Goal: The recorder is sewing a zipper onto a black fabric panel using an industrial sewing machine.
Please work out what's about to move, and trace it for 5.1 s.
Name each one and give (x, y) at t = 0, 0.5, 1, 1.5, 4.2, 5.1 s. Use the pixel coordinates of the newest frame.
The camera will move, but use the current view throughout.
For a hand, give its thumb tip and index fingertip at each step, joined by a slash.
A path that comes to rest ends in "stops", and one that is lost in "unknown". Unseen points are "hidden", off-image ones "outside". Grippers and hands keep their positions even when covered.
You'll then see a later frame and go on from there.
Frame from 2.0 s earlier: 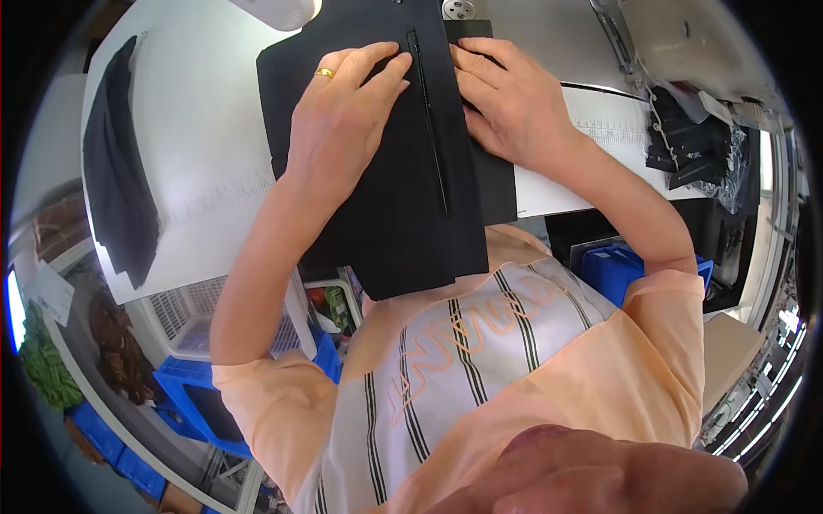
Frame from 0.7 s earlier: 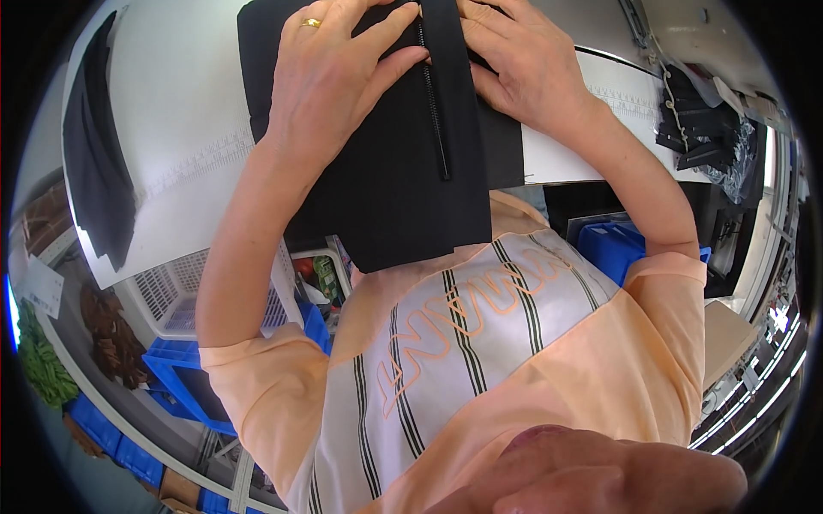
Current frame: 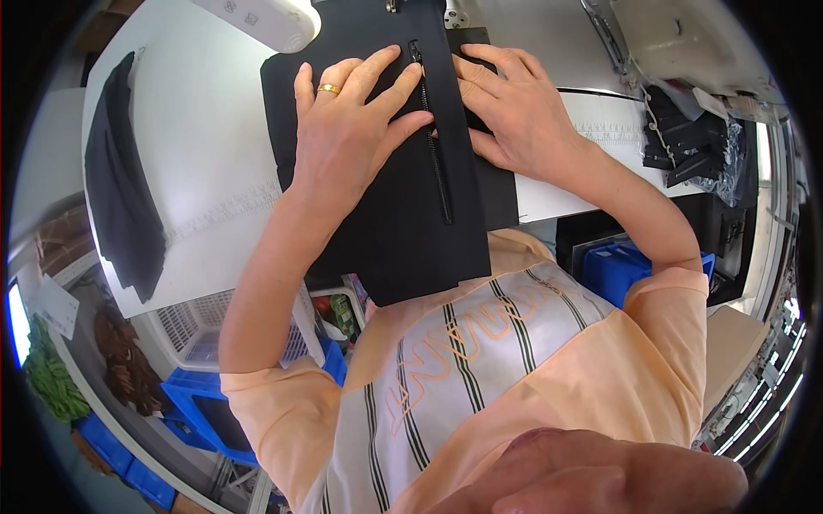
black fabric panel with zipper: (401, 152) (400, 138) (400, 135) (399, 134) (401, 115) (399, 118)
left hand: (417, 116)/(417, 70) (420, 101)/(411, 55) (419, 96)/(406, 54) (418, 95)/(406, 52) (414, 81)/(396, 41) (409, 78)/(401, 39)
right hand: (460, 124)/(444, 82) (454, 109)/(440, 65) (448, 109)/(441, 63) (455, 107)/(445, 62) (622, 88)/(622, 28) (427, 60)/(413, 20)

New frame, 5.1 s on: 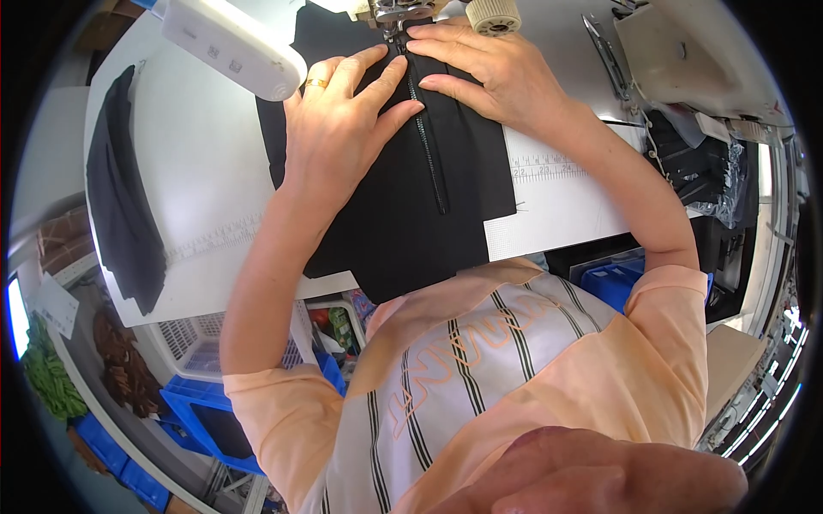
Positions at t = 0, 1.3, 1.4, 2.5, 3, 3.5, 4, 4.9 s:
black fabric panel with zipper: (396, 148) (394, 138) (395, 139) (391, 137) (391, 136) (381, 113) (376, 113) (375, 108)
left hand: (407, 106)/(399, 66) (412, 109)/(399, 62) (412, 109)/(399, 61) (413, 105)/(395, 64) (412, 103)/(393, 63) (423, 220)/(421, 141) (398, 168)/(399, 135) (408, 158)/(393, 141)
right hand: (426, 88)/(412, 45) (432, 72)/(420, 41) (431, 71)/(420, 41) (448, 63)/(430, 34) (444, 54)/(410, 37) (497, 213)/(475, 199) (488, 215)/(485, 206) (450, 207)/(434, 194)

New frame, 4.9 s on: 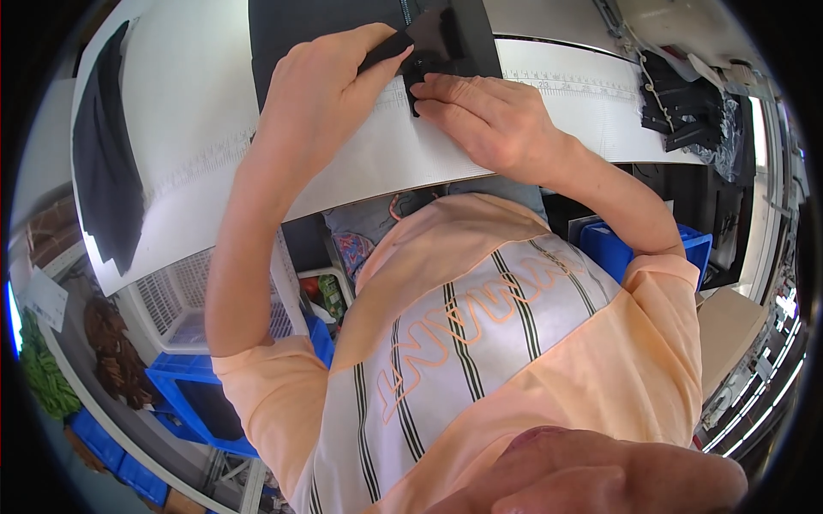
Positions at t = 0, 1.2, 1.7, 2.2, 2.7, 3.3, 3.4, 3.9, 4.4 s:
black fabric panel with zipper: (370, 18) (375, 40) (375, 32) (378, 15) (374, 0) outside outside outside outside
left hand: (403, 60)/(387, 52) (387, 152)/(411, 115) (396, 167)/(420, 110) (415, 120)/(400, 65) (401, 76)/(397, 27) (394, 59)/(392, 11) (393, 51)/(391, 4) (383, 21)/outside (387, 28)/outside
right hand: (447, 121)/(431, 104) (448, 174)/(439, 145) (460, 132)/(440, 94) (455, 135)/(432, 100) (459, 124)/(435, 92) (453, 108)/(428, 74) (451, 101)/(426, 67) (442, 64)/(417, 31) (431, 34)/outside

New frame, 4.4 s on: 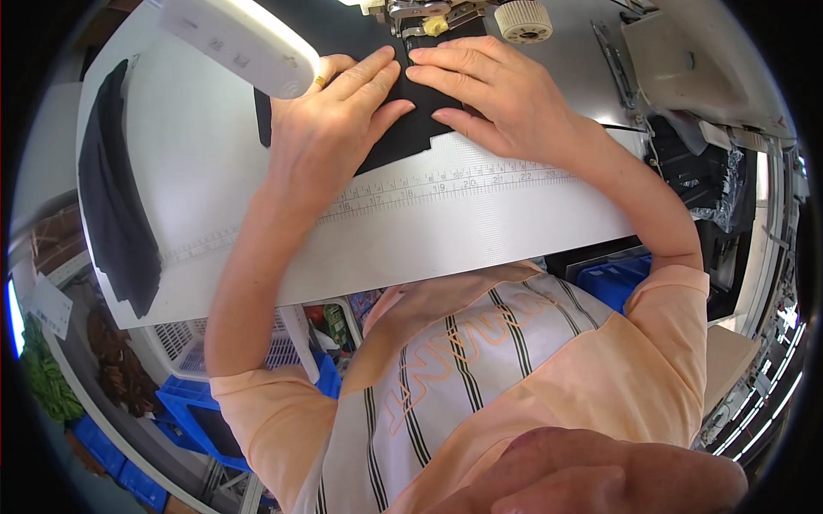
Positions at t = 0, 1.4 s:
left hand: (397, 104)/(392, 73) (400, 85)/(391, 50)
right hand: (441, 113)/(417, 74) (432, 82)/(419, 49)

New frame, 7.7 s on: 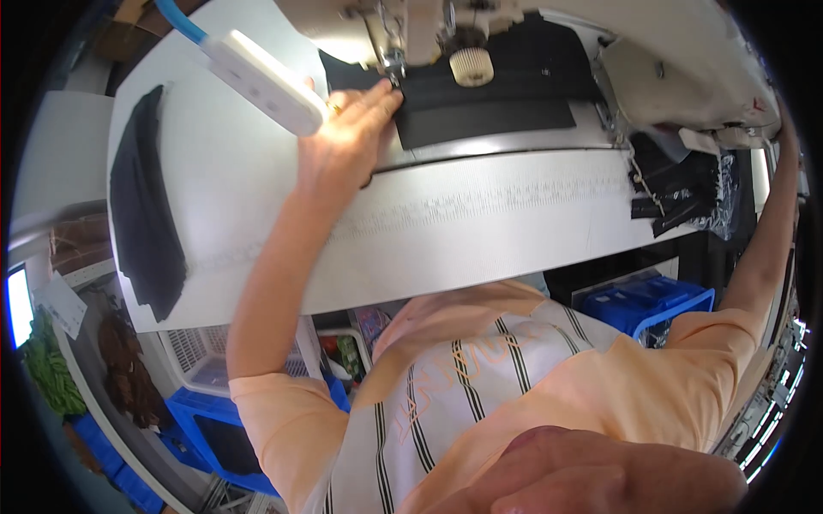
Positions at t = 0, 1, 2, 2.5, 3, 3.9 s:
black fabric panel with zipper: (504, 77) (490, 89) (468, 126) (468, 125) (484, 138) (491, 73)
left hand: (376, 126)/(388, 108) (379, 125)/(382, 108) (386, 142)/(375, 159) (388, 166)/(379, 168) (377, 196)/(394, 182) (372, 132)/(391, 108)

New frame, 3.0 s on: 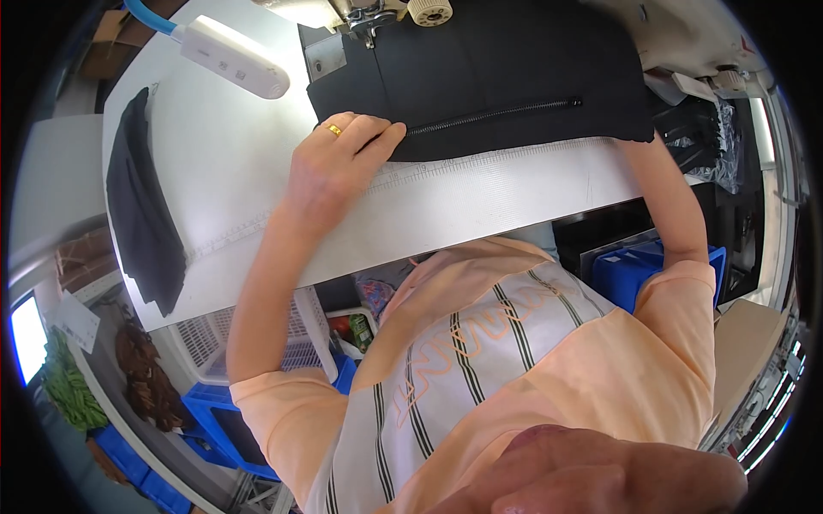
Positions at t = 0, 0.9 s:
black fabric panel with zipper: (482, 77) (480, 17)
left hand: (376, 151)/(396, 129) (359, 88)/(380, 58)
right hand: (524, 76)/(510, 52) (439, 65)/(413, 44)

